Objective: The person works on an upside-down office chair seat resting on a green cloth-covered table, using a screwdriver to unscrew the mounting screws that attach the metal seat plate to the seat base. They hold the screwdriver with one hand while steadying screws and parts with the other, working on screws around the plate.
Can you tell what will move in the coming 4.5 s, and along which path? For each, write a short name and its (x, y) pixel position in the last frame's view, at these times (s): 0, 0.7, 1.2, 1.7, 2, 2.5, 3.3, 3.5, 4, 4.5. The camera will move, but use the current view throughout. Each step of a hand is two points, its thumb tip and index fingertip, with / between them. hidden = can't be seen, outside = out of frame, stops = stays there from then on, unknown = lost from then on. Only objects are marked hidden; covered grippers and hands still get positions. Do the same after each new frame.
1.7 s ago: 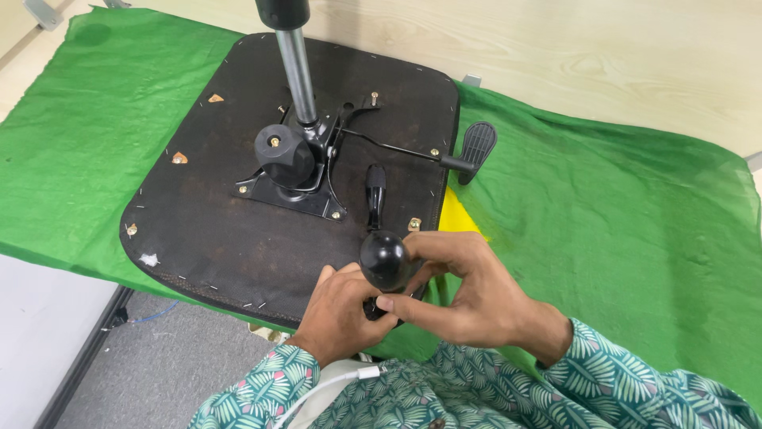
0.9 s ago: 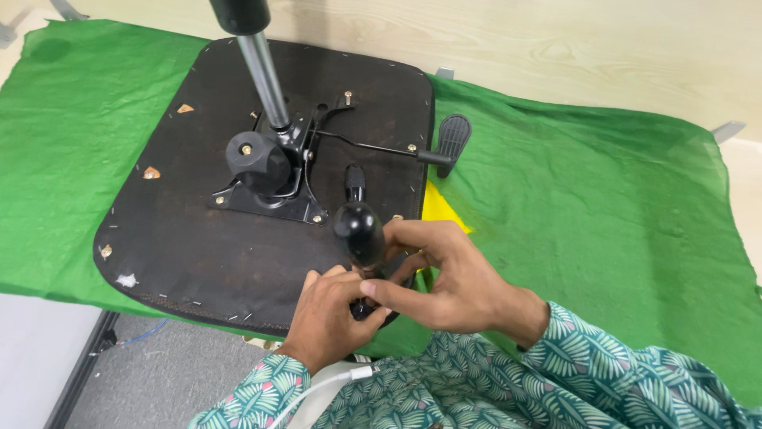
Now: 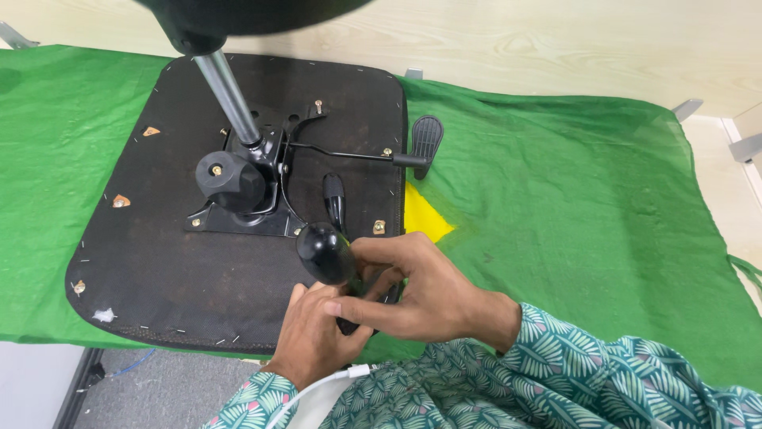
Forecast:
large black-handled screwdriver: (331, 261) (336, 265) (344, 279) (336, 264) (339, 278) (343, 292) (336, 252) (331, 264) (327, 269) (321, 284)
right hand: (337, 308)/(335, 280) (335, 307)/(343, 284) (332, 321)/(354, 283) (349, 305)/(340, 285) (343, 314)/(356, 291) (346, 323)/(363, 285) (349, 301)/(338, 273) (349, 304)/(342, 280) (343, 306)/(343, 284) (335, 319)/(348, 293)

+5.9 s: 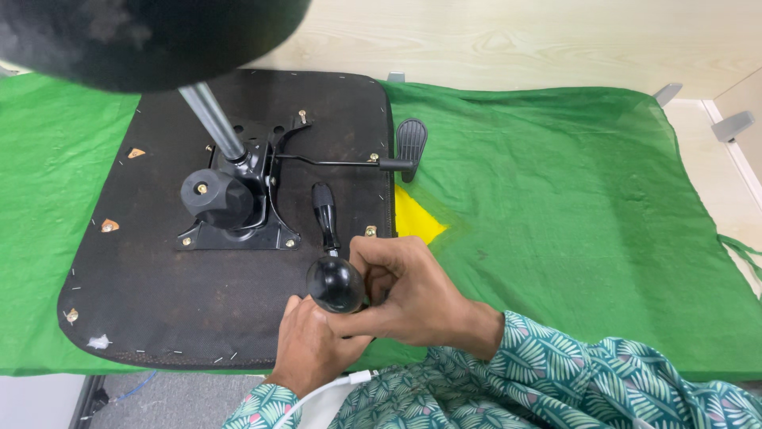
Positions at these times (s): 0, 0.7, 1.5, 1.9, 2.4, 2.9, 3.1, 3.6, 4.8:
large black-handled screwdriver: (337, 286) (319, 287) (322, 266) (324, 265) (321, 270) (318, 272) (316, 281) (383, 196) (398, 153)
left hand: (370, 331)/(359, 321) (370, 332)/(357, 300) (371, 330)/(362, 312) (367, 328)/(350, 321) (370, 329)/(357, 313) (369, 330)/(357, 315) (372, 329)/(360, 301) (371, 322)/(362, 321) (371, 238)/(365, 236)
right hand: (332, 318)/(358, 298) (342, 327)/(325, 299) (338, 311)/(335, 286) (347, 307)/(327, 278) (346, 314)/(328, 281) (345, 316)/(328, 280) (343, 321)/(327, 284) (374, 228)/(364, 205) (383, 171)/(386, 151)

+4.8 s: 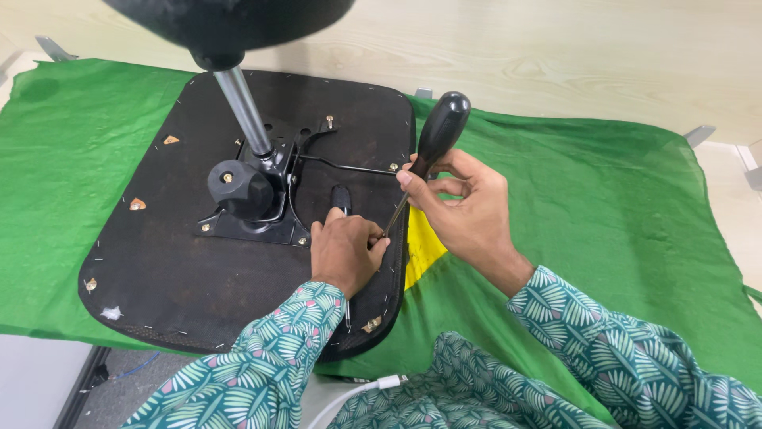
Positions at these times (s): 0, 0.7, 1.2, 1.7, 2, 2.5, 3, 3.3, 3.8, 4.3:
large black-handled screwdriver: (423, 162) (412, 168) (404, 170) (392, 159) (391, 153) (384, 157) (392, 153) (404, 146) (412, 159) (405, 168)
right hand: (407, 178)/(412, 160) (390, 190)/(399, 172) (384, 188)/(396, 173) (371, 184)/(386, 161) (368, 176)/(380, 153) (376, 180)/(379, 164) (384, 175)/(384, 149) (394, 163)/(394, 140) (406, 179)/(398, 155) (393, 191)/(395, 161)

